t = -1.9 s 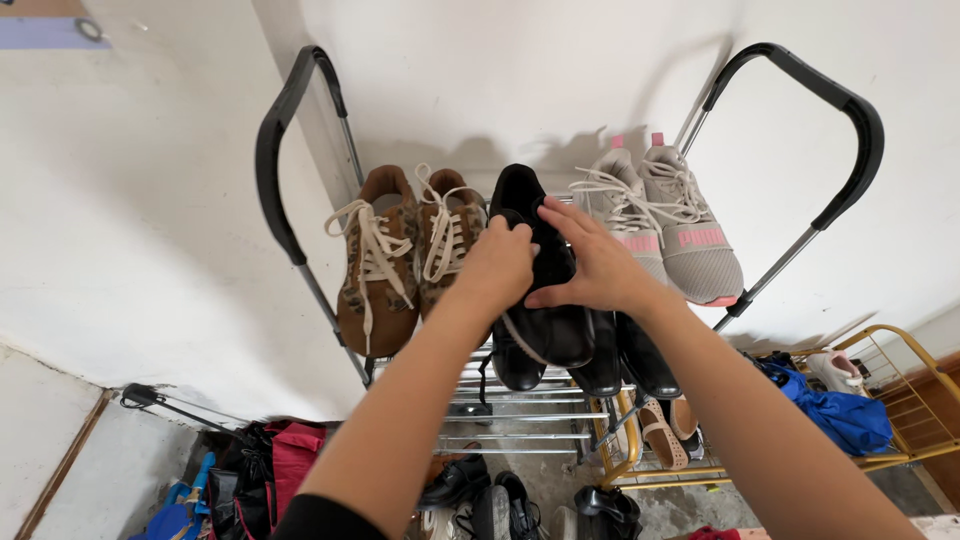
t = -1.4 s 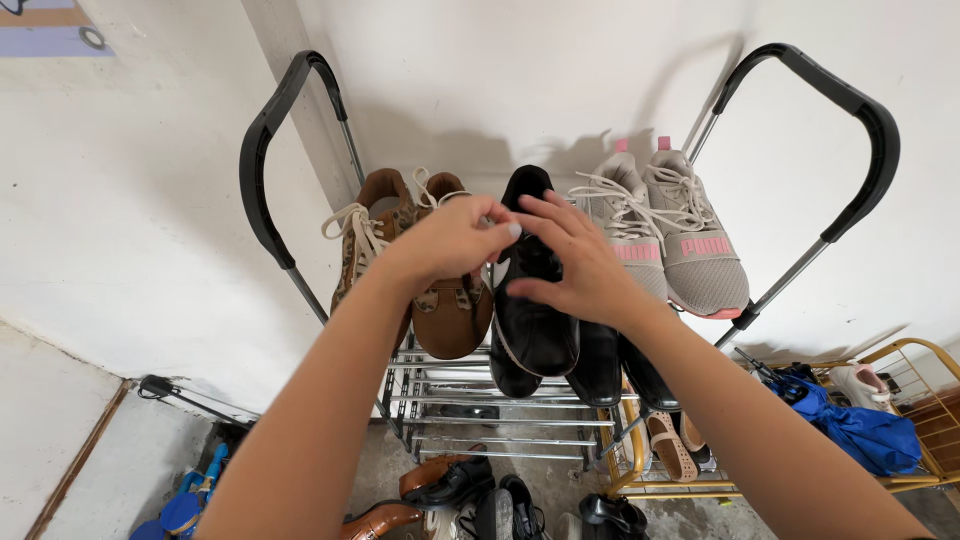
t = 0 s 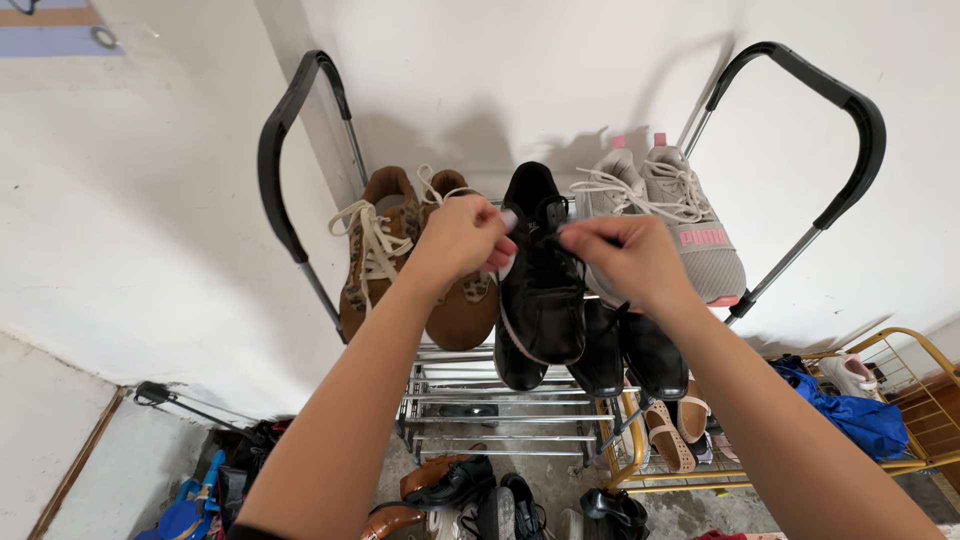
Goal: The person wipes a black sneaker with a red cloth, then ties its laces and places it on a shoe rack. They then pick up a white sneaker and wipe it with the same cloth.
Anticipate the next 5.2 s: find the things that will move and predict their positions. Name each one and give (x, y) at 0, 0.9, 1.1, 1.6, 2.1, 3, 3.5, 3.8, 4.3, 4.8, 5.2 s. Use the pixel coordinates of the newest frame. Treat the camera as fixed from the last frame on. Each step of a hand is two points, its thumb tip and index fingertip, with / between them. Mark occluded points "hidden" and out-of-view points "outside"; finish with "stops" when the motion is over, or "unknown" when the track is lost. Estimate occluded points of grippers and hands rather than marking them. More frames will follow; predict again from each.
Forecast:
left hand: (511, 217)/(505, 232) (503, 218)/(502, 230) (501, 216)/(502, 229) (499, 229)/(491, 235) (396, 137)/(407, 160) (496, 212)/(485, 237) (509, 222)/(499, 224) (445, 170)/(457, 199) (520, 233)/(504, 230) (498, 220)/(496, 232) (494, 219)/(501, 227)
right hand: (568, 242)/(563, 236) (527, 232)/(526, 226) (525, 235)/(524, 230) (540, 210)/(524, 220) (555, 187)/(539, 210) (552, 208)/(543, 214) (569, 237)/(551, 204) (554, 254)/(555, 204) (556, 207)/(585, 213) (562, 218)/(564, 203) (572, 219)/(562, 195)

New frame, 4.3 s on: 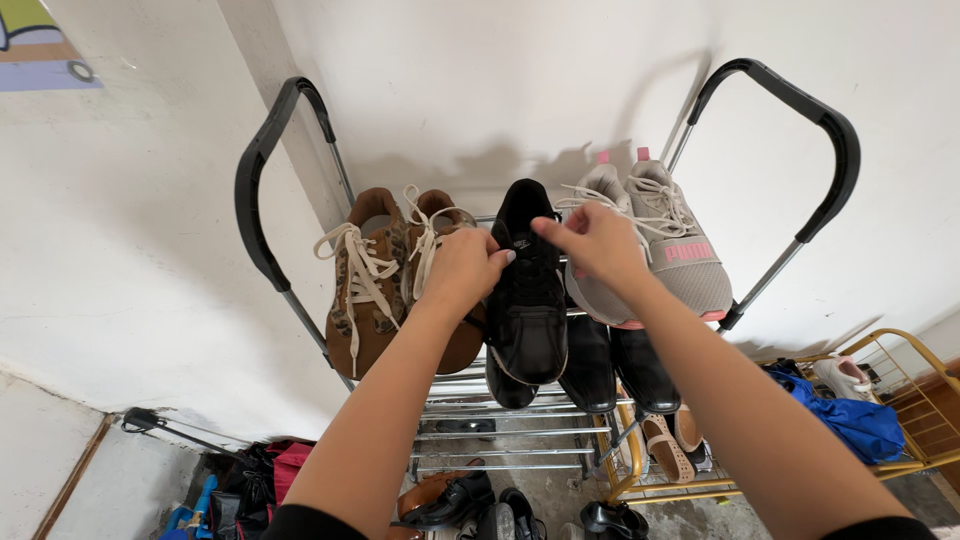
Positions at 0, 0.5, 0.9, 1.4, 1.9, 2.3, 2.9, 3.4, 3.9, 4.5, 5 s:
left hand: (509, 254)/(493, 251) (487, 241)/(485, 253) (483, 239)/(491, 247) (531, 270)/(495, 214) (533, 268)/(511, 213) (528, 261)/(509, 206) (511, 233)/(497, 240) (499, 239)/(502, 241) (500, 239)/(501, 239) (352, 148)/(350, 143) (484, 271)/(471, 260)
right hand: (544, 228)/(573, 232) (550, 238)/(553, 223) (561, 238)/(551, 214) (530, 236)/(530, 230) (644, 191)/(610, 185) (641, 224)/(623, 199) (562, 225)/(546, 214) (527, 247)/(527, 244) (516, 248)/(515, 239) (503, 270)/(530, 227) (508, 282)/(542, 220)

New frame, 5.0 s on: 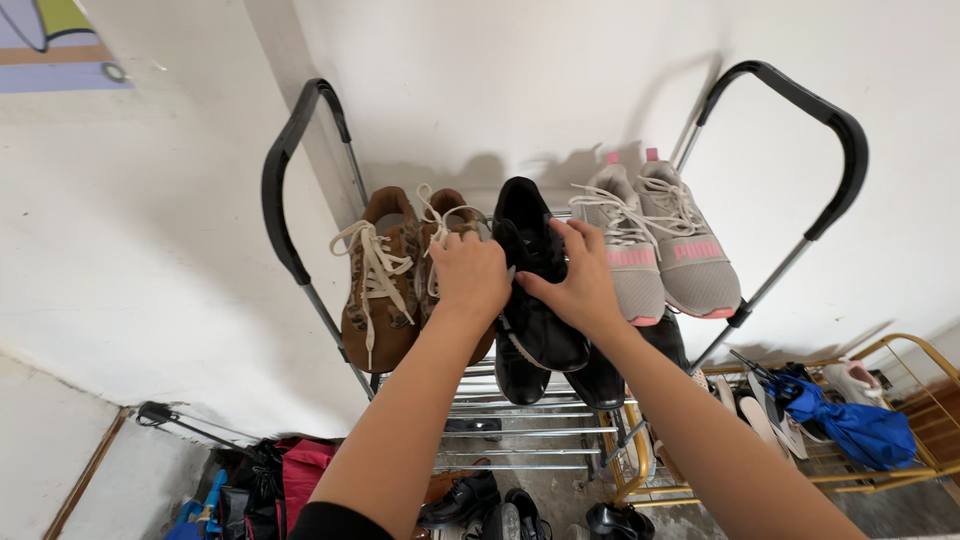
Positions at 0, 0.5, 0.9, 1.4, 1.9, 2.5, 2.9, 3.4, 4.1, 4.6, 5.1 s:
left hand: (499, 269)/(485, 258) (375, 144)/(394, 178) (410, 154)/(446, 150) (512, 194)/(516, 167) (523, 193)/(528, 199) (537, 232)/(535, 231) (538, 241)/(538, 238) (535, 221)/(528, 217) (514, 230)/(512, 221) (509, 221)/(497, 215) (507, 235)/(497, 241)
right hand: (523, 280)/(555, 219) (526, 278)/(547, 225) (523, 268)/(544, 226) (505, 256)/(506, 220) (530, 262)/(529, 259) (556, 228)/(549, 232) (558, 231)/(550, 234) (584, 220)/(580, 220) (557, 235)/(562, 209) (594, 233)/(603, 229) (551, 236)/(554, 231)

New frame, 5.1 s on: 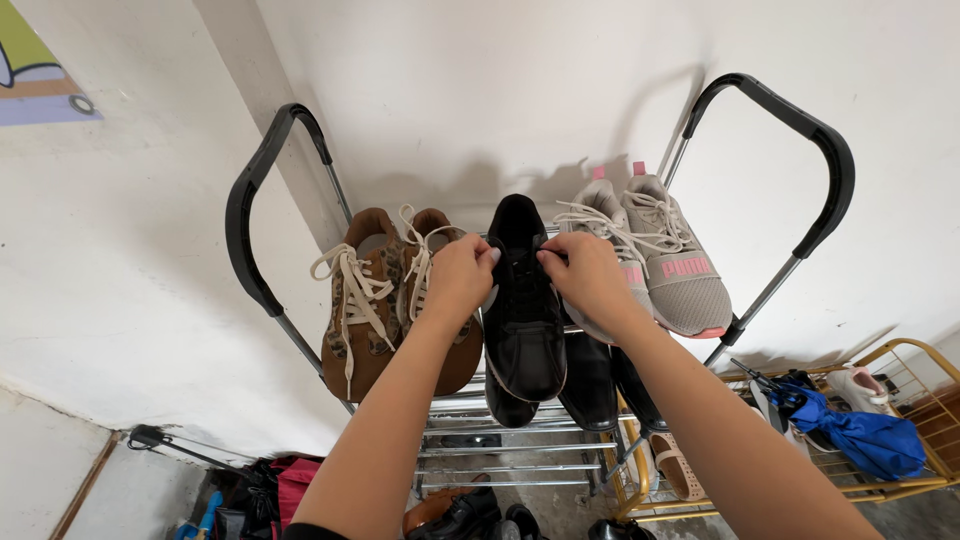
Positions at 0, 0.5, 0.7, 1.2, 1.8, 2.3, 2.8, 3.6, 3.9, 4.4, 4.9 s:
left hand: (496, 252)/(486, 258) (480, 236)/(480, 251) (472, 241)/(465, 256) (498, 286)/(524, 269) (492, 275)/(513, 251) (486, 280)/(479, 266) (492, 285)/(487, 286) (545, 227)/(539, 244) (500, 221)/(512, 226) (519, 245)/(528, 246) (397, 241)/(396, 234)
right hand: (541, 252)/(544, 247) (558, 255)/(560, 254) (580, 267)/(589, 257) (548, 269)/(526, 242) (552, 271)/(538, 248) (590, 278)/(602, 274) (620, 194)/(632, 157) (587, 294)/(548, 293) (570, 286)/(538, 280) (555, 273)/(538, 265) (625, 277)/(587, 262)

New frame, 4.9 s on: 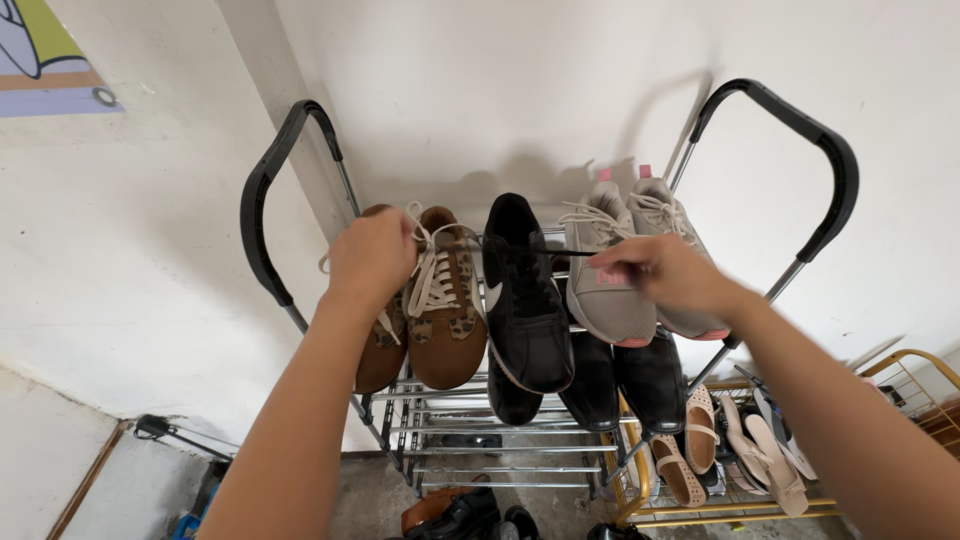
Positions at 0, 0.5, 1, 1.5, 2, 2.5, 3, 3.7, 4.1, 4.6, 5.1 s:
left hand: (405, 239)/(404, 232) (510, 259)/(493, 264) (481, 250)/(475, 258) (491, 211)/(505, 225) (489, 226)/(499, 229) (522, 234)/(537, 203) (528, 239)/(514, 220) (521, 229)/(524, 240) (480, 236)/(493, 237) (477, 234)/(485, 239) (496, 271)/(493, 253)
right hand: (630, 283)/(593, 267) (537, 272)/(554, 254) (584, 253)/(593, 259) (578, 212)/(564, 226) (563, 220)/(547, 225) (546, 232)/(543, 227) (551, 222)/(542, 219) (544, 251)/(541, 239) (563, 261)/(564, 251) (585, 228)/(579, 236) (572, 266)/(583, 238)

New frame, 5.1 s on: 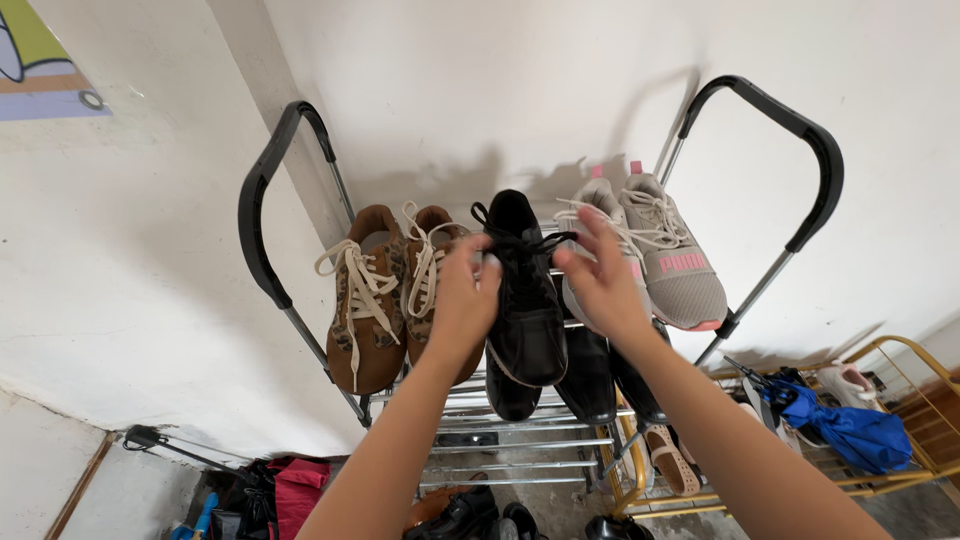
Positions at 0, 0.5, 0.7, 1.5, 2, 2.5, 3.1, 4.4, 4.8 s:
black sneaker with white swoosh: (523, 291) (529, 285) (524, 290) (523, 273) (447, 253) (419, 358) (457, 467) (471, 340) (473, 336)
left hand: (489, 265)/(484, 247) (532, 279)/(522, 249) (538, 261)/(522, 226) (567, 226)/(524, 235) (473, 258)/(435, 273) (413, 412)/(381, 397) (419, 447)/(402, 437) (386, 499)/(376, 475) (409, 506)/(400, 479)
right hand: (563, 258)/(574, 230) (516, 375)/(541, 299) (511, 381)/(535, 307) (514, 379)/(536, 305) (558, 318)/(552, 282) (538, 355)/(528, 308) (544, 483)/(541, 443) (491, 377)/(491, 380) (504, 395)/(501, 392)

